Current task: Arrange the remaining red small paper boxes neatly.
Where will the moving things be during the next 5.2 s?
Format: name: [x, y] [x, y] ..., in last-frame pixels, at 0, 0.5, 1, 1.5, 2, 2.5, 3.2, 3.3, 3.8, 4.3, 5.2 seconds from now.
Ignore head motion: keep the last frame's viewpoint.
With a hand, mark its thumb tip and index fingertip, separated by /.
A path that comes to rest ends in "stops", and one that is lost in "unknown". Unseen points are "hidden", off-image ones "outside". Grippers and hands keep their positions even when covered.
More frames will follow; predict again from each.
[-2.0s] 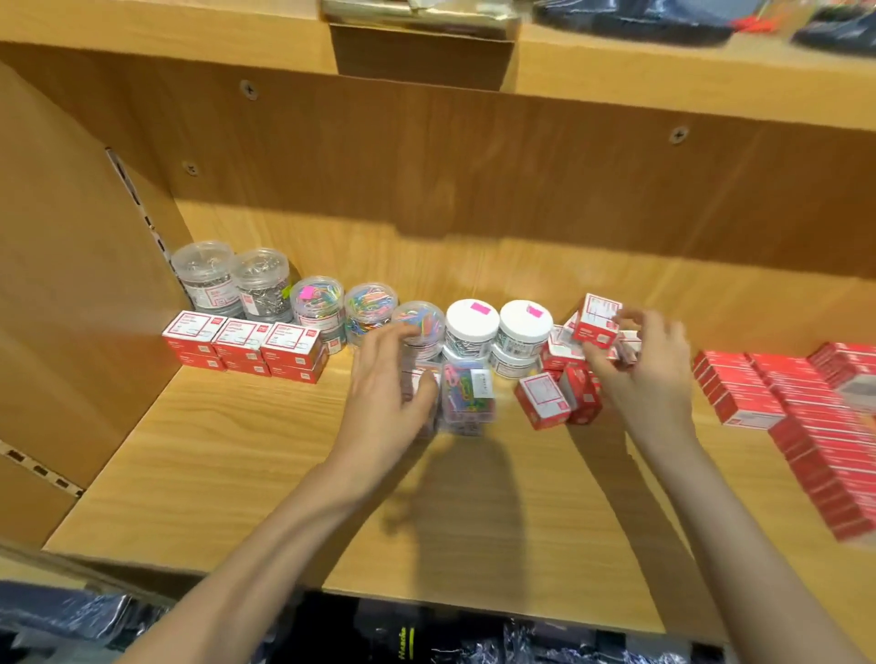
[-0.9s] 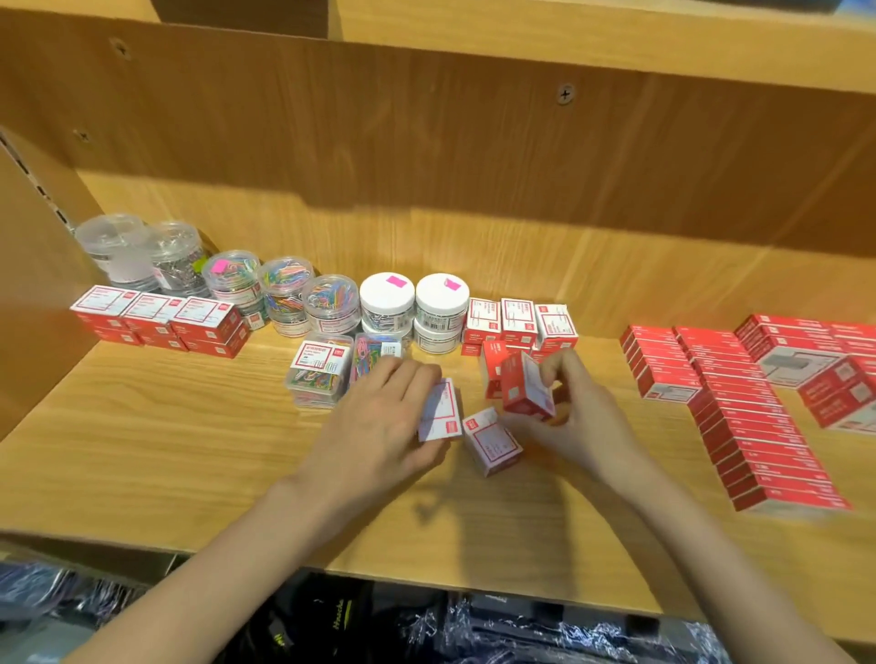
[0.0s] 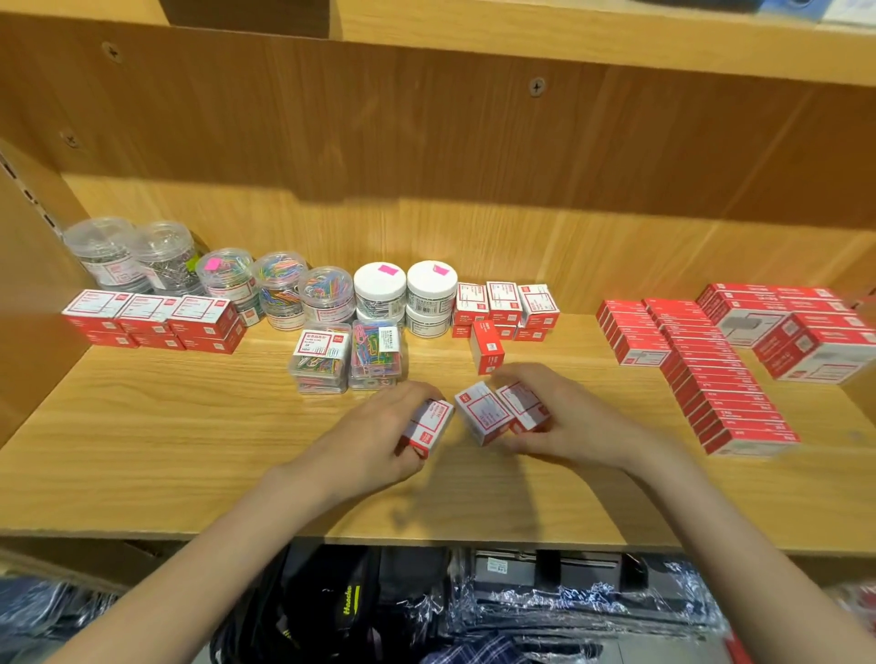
small red and white paper box: [428, 426] [390, 423] [391, 433] [379, 449] [369, 454] [359, 430] [342, 431] [338, 433] [220, 433] [199, 427] [124, 366]
small red and white paper box: [483, 411] [466, 417] [469, 418] [444, 429] [435, 439] [431, 428] [442, 434] [428, 439] [326, 439] [285, 432] [160, 372]
small red and white paper box: [523, 405] [487, 386] [496, 391] [504, 395] stops
left hand: [427, 448]/[444, 391] [389, 458]/[395, 405] [385, 456]/[389, 429] [382, 468]/[385, 432] [368, 480]/[376, 443] [359, 454]/[355, 425] [340, 460]/[336, 426] [332, 461]/[329, 425] [191, 379]/[188, 434] [192, 453]/[218, 383] [91, 400]/[103, 357]
right hand: [496, 441]/[486, 372] [471, 438]/[440, 391] [469, 436]/[455, 386] [447, 444]/[443, 415] [426, 425]/[430, 391] [433, 436]/[415, 420] [429, 459]/[417, 424] [410, 465]/[398, 419] [310, 461]/[295, 424] [261, 449]/[247, 416] [149, 391]/[155, 357]

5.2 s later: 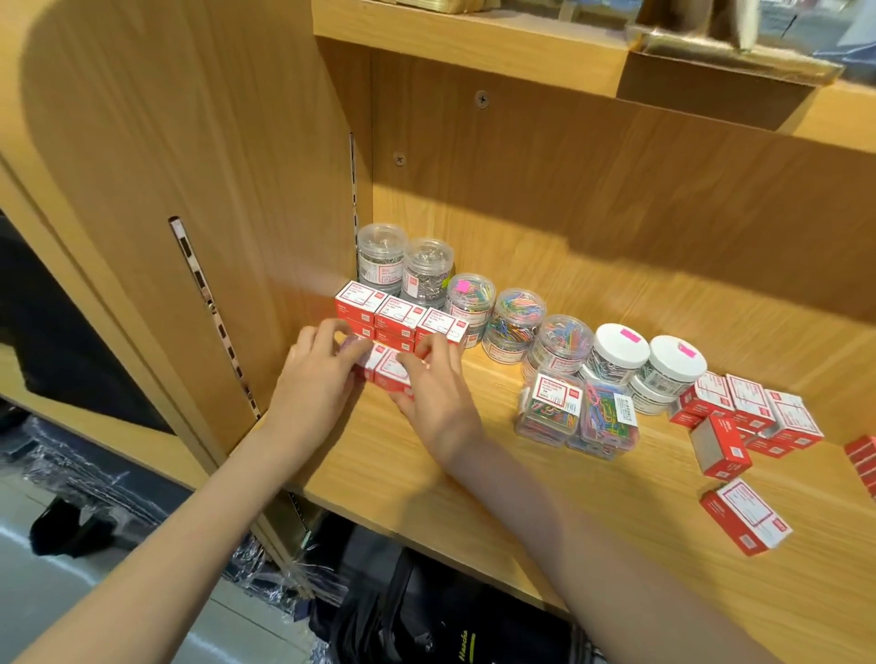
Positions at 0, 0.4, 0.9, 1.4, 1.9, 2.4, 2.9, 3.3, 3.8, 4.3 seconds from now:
small red and white paper box: [367, 356] [344, 332] [341, 338] stops
small red and white paper box: [393, 370] [383, 349] [389, 356] stops
small red and white paper box: [746, 516] [746, 516] [746, 516] [688, 496] [674, 504] [647, 506] [541, 496] [484, 484] [403, 372] [362, 322]
small red and white paper box: [720, 446] [720, 446] [720, 446] [723, 446] [719, 496] [720, 513] [606, 485] [497, 457] [422, 351] [401, 343]
left hand: [343, 380]/[361, 346] [347, 386]/[355, 359] [490, 424]/[505, 399] [662, 500]/[693, 476] [676, 514]/[693, 492] [657, 528]/[658, 486] [542, 520]/[548, 464] [474, 501]/[483, 442] [390, 378]/[400, 336] [352, 357]/[352, 329]
right hand: [391, 388]/[400, 358] [408, 381]/[394, 365] [658, 426]/[650, 401] [745, 461]/[760, 457] [749, 505]/[755, 482] [719, 544]/[721, 492] [600, 519]/[626, 471] [502, 498]/[509, 453] [425, 376]/[438, 346] [410, 360]/[411, 335]

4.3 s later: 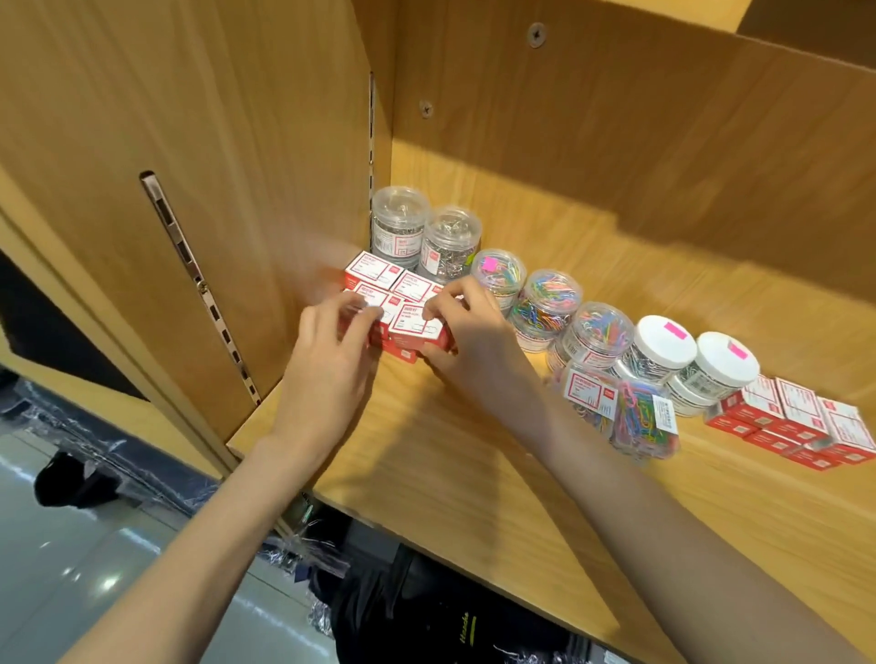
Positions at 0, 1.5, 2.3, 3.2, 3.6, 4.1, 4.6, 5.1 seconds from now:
small red and white paper box: [375, 301] [352, 297] stops
small red and white paper box: [418, 326] [399, 318] stops
stack of two small red paper boxes: [750, 407] [758, 404] [691, 533] [387, 373] [369, 364] [361, 353] [362, 358] [365, 364]
stack of two small red paper boxes: [794, 416] [790, 416] [778, 559] [453, 390] [437, 384] [434, 379] [423, 373] [432, 388]
stack of two small red paper boxes: [840, 433] [837, 425] [841, 565] [490, 365] [471, 355] [454, 340] [447, 340] [447, 340]
left hand: [364, 340]/[364, 308] [771, 475]/[750, 405] [692, 584]/[676, 542] [395, 408]/[358, 393] [382, 387]/[368, 334] [370, 380]/[356, 330] [370, 383]/[347, 334] [373, 393]/[356, 341]
right hand: [427, 347]/[430, 319] [751, 442]/[798, 386] [741, 596]/[769, 516] [433, 418]/[459, 352] [411, 398]/[447, 352] [443, 408]/[442, 355] [426, 409]/[441, 361] [430, 416]/[445, 383]

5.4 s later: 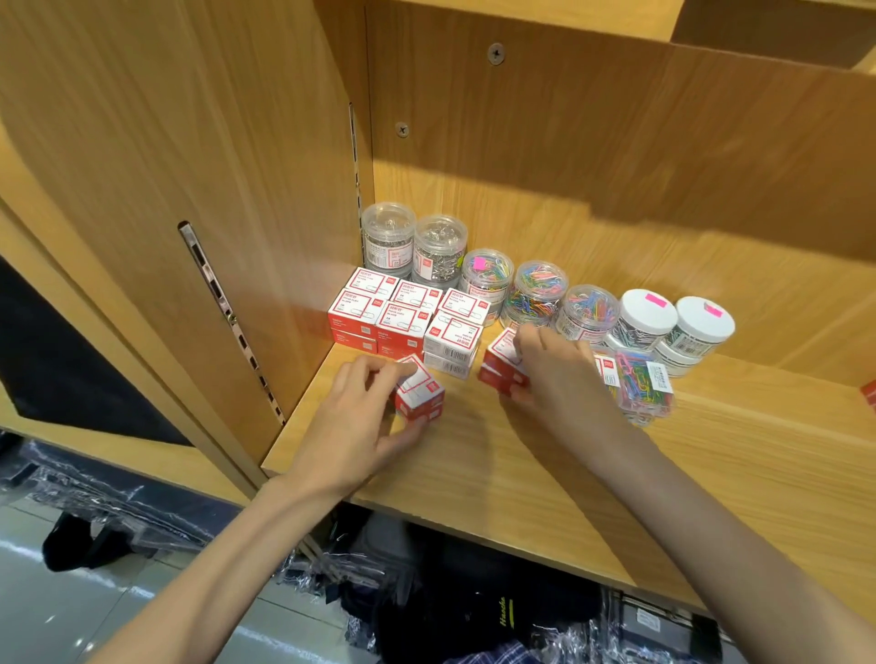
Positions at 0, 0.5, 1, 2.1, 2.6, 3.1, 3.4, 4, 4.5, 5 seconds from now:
stack of two small red paper boxes: [418, 389] [453, 398] [504, 386] [503, 352] [502, 345] hidden hidden hidden hidden [510, 355]
stack of two small red paper boxes: [504, 361] [503, 330] [512, 318] stops
stack of two small red paper boxes: [452, 342] [452, 342] [452, 342] [453, 362] [435, 374] [422, 379] [429, 373] [449, 359] [445, 351] [452, 343]
left hand: [426, 420]/[413, 371] [456, 426]/[452, 374] [467, 410]/[466, 356] [439, 382]/[442, 352] [414, 392]/[399, 379] [423, 415]/[414, 362] [417, 398]/[415, 350] [424, 379]/[420, 330] [430, 383]/[427, 324] [434, 363]/[437, 312]
right hand: [520, 392]/[522, 358] [528, 351]/[530, 329] [497, 412]/[506, 368] [516, 385]/[521, 345] [434, 394]/[454, 369] [457, 392]/[441, 346] [441, 391]/[432, 346] [460, 392]/[463, 351] [459, 374]/[461, 336] [506, 386]/[520, 342]

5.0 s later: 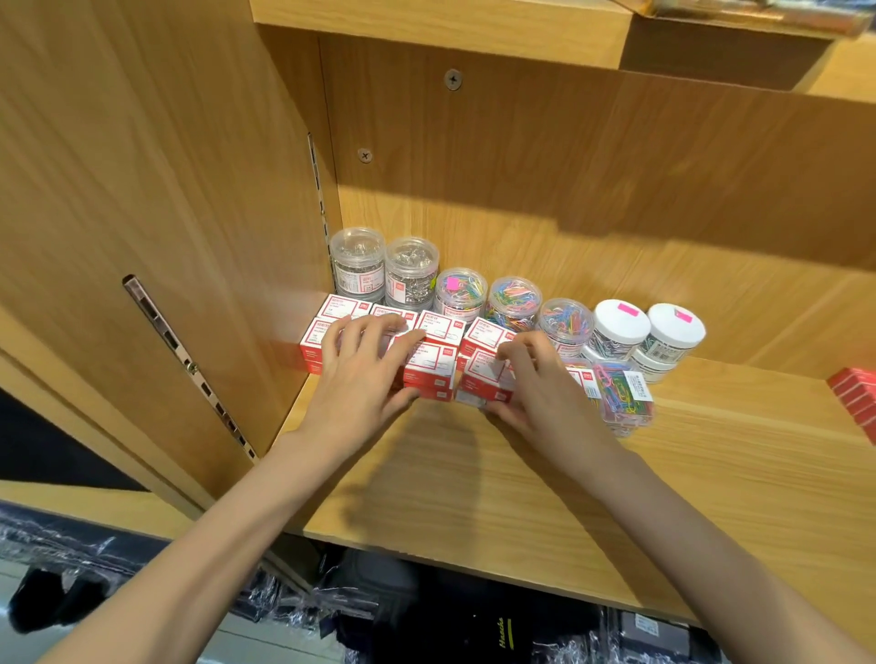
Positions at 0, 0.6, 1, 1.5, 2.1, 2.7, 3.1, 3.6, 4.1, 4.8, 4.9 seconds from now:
stack of two small red paper boxes: [489, 376] [493, 409] [490, 420] [484, 423] [479, 377] stops
clear plastic clip cases with red and white label: [583, 386] [583, 386] [583, 386] [583, 386] [583, 386] [583, 386] [583, 386] [583, 386] [583, 386] [583, 386] [549, 403]
left hand: [414, 388]/[413, 336] [434, 444]/[453, 391] [458, 478]/[468, 427] [458, 465]/[460, 397] [431, 405]/[440, 349] [423, 380]/[419, 336] [433, 380]/[441, 343] [429, 385]/[430, 341] [377, 372]/[375, 338] [388, 371]/[386, 334] [404, 372]/[406, 333]
right hand: [488, 406]/[498, 362] [501, 432]/[513, 395] [481, 445]/[505, 407] [453, 459]/[489, 401] [492, 416]/[484, 375] [493, 390]/[489, 338] [499, 386]/[487, 342] [474, 397]/[478, 332] [503, 402]/[488, 336] [505, 396]/[502, 339] [553, 396]/[545, 358]

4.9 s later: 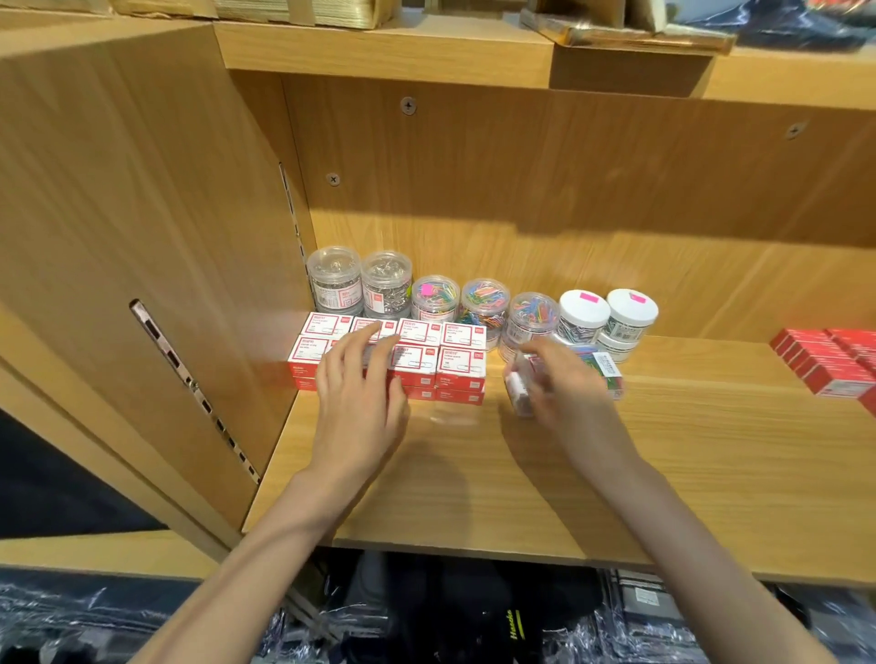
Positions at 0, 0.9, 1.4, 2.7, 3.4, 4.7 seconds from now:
clear plastic clip cases with red and white label: [527, 383] [571, 376] [559, 378] [574, 375] [587, 376] [580, 331]
clear plastic cases of coloured clips: [602, 371] [602, 371] [602, 371] [602, 371] [602, 371] [619, 323]
white-lidded round jar: [630, 314] [636, 313] [652, 310] [794, 330] stops
white-lidded round jar: [582, 315] [582, 315] [582, 315] [643, 310] [663, 316] [692, 320]
white-lidded round jar: [616, 345] [619, 346] [629, 345] hidden hidden [718, 344]
white-lidded round jar: hidden [596, 341] [596, 341] [618, 335] [642, 338] [665, 335]
left hand: [391, 375]/[388, 339] [600, 402]/[571, 355] [566, 409]/[567, 359] [563, 408]/[588, 358] [580, 406]/[603, 359] [548, 378]/[544, 350]
right hand: [531, 382]/[519, 347] [620, 357]/[625, 301] [624, 327]/[624, 285] [634, 338]/[614, 320] [663, 340]/[616, 329] [571, 359]/[576, 329]

